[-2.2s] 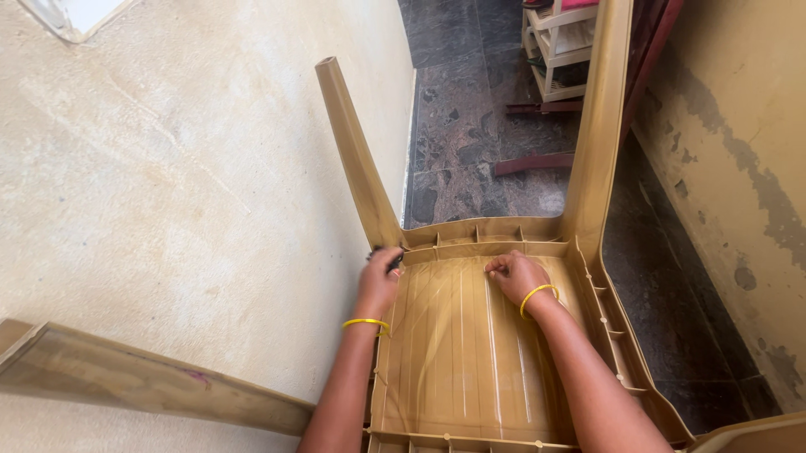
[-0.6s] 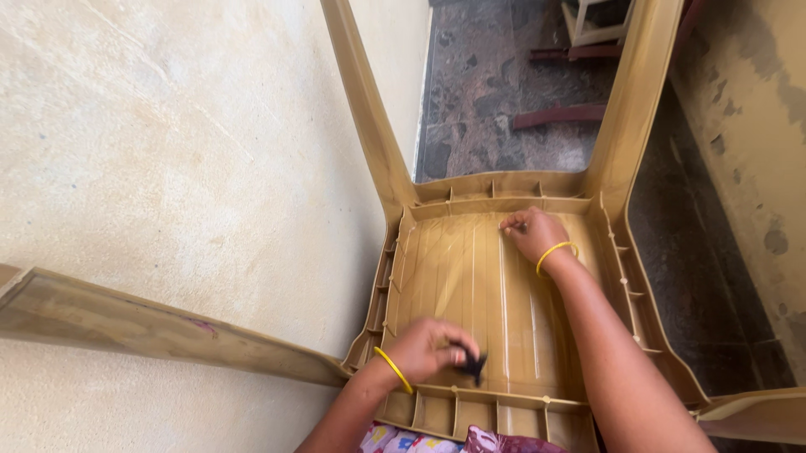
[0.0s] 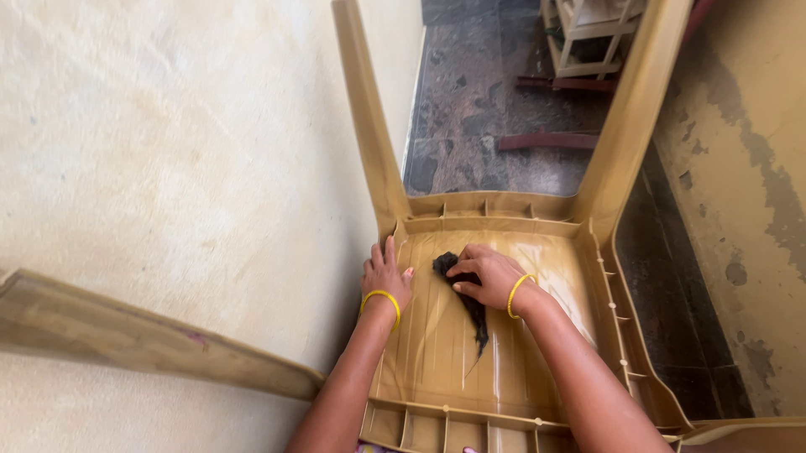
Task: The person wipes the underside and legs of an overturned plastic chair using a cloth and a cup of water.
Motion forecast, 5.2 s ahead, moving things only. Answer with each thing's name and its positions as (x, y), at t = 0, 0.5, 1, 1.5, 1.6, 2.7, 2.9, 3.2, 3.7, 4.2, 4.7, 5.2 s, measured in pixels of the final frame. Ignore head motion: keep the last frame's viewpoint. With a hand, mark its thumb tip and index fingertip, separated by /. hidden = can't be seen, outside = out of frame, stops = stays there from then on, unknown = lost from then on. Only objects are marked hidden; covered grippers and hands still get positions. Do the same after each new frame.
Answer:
black cloth: (466, 289) (520, 243) (419, 322) (542, 340) (526, 301) (534, 238) (549, 254) (582, 359) (409, 370) (534, 356) (395, 351) (554, 333)
left hand: (410, 273)/(387, 238) (411, 264)/(387, 236) (409, 257)/(386, 237) (411, 265)/(385, 236) stops
right hand: (461, 289)/(455, 274) (531, 244)/(527, 224) (442, 325)/(418, 326) (566, 334)/(543, 328) (560, 315)/(535, 296) (543, 255)/(537, 237) (567, 266)/(567, 265) (592, 382)/(595, 376) (411, 381)/(410, 373) (566, 331)/(571, 317) (431, 371)/(410, 357) (568, 344)/(567, 330)

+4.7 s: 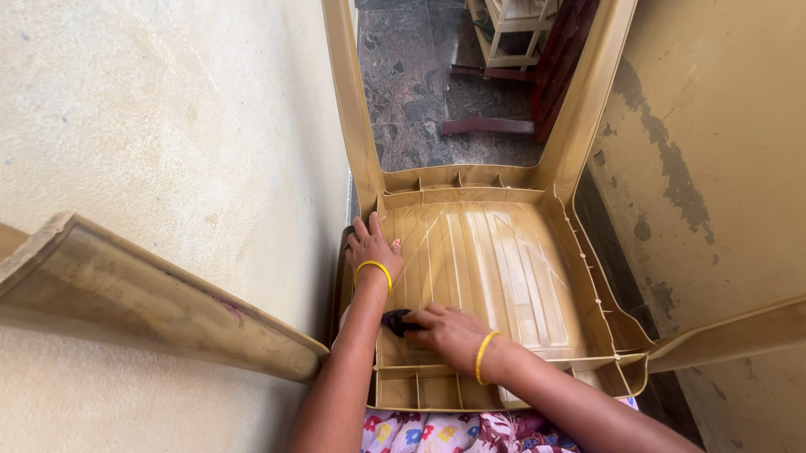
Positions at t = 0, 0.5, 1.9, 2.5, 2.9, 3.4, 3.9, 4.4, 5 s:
black cloth: (399, 322) (540, 290) (453, 243) (379, 217) (369, 222) (369, 243) (369, 254) (380, 211) (401, 246)
tan plastic chair: (474, 279) (469, 284) (487, 293) stops
left hand: (397, 243)/(370, 213) (398, 245)/(372, 214) (435, 259)/(430, 247) (370, 225)/(368, 213) (369, 241)/(362, 233) (356, 239)/(349, 236) (367, 275)/(365, 264) (380, 210)/(375, 201) (398, 280)/(394, 282)
right hand: (437, 336)/(414, 326) (554, 298)/(551, 285) (498, 229)/(497, 225) stops

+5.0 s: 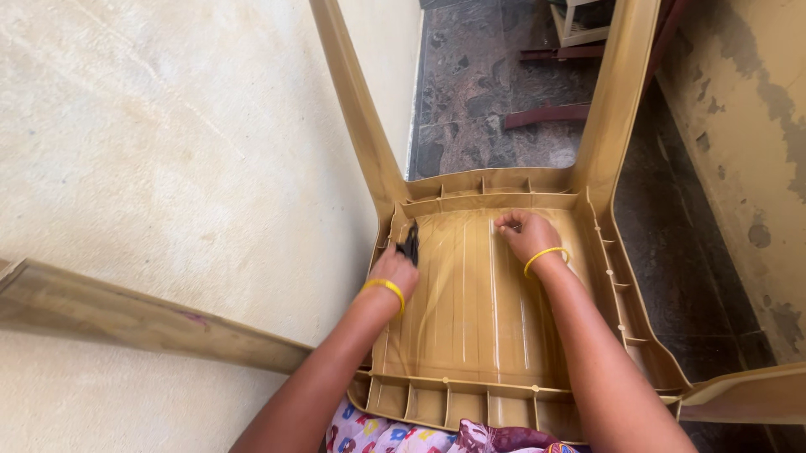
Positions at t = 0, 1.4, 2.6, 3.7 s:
black cloth: (409, 245) (490, 224) (559, 340) (406, 324)
left hand: (405, 279)/(403, 280) (445, 233)/(437, 206) (428, 230)/(415, 226) (425, 229)/(414, 229)
right hand: (501, 230)/(502, 227) (505, 218)/(506, 212) (559, 359)/(581, 356) (423, 343)/(417, 331)

